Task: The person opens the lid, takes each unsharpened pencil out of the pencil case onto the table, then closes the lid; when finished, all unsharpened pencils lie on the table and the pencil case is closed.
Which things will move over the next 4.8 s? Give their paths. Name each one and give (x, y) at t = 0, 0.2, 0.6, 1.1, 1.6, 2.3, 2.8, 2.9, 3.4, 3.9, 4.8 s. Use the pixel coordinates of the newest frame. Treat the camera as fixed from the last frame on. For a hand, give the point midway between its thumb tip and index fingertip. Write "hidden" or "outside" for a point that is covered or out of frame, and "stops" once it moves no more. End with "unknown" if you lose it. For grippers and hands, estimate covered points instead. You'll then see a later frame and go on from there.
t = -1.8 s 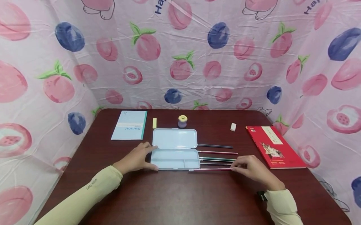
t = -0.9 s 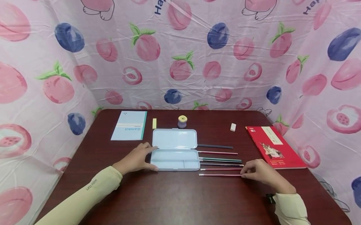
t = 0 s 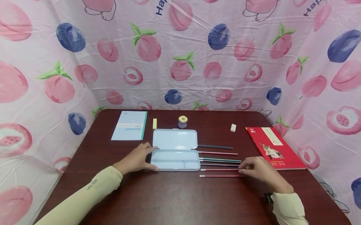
black patterned pencil: hidden hidden hidden hidden hidden hidden (174, 158) (174, 158) (175, 158) (179, 157) (194, 146)
right hand: (241, 171) (236, 165) (216, 158) (200, 157) (197, 160) (196, 158) (195, 158) (195, 158) (195, 156) (198, 154) (216, 147)

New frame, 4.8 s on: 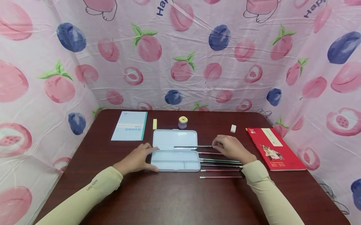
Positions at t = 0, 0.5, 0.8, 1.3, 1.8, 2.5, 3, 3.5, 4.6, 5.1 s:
black patterned pencil: (194, 147) (211, 142) (219, 138) (217, 141) (216, 141) (212, 142) (208, 142) stops
left hand: (162, 160) (162, 159) (162, 160) (162, 160) (162, 159) (161, 159) (162, 159) (162, 158) (159, 152) (161, 158)
right hand: (216, 148) (233, 146) (241, 143) (236, 143) (230, 142) (228, 142) (218, 137) (203, 129) (198, 142) (195, 160)

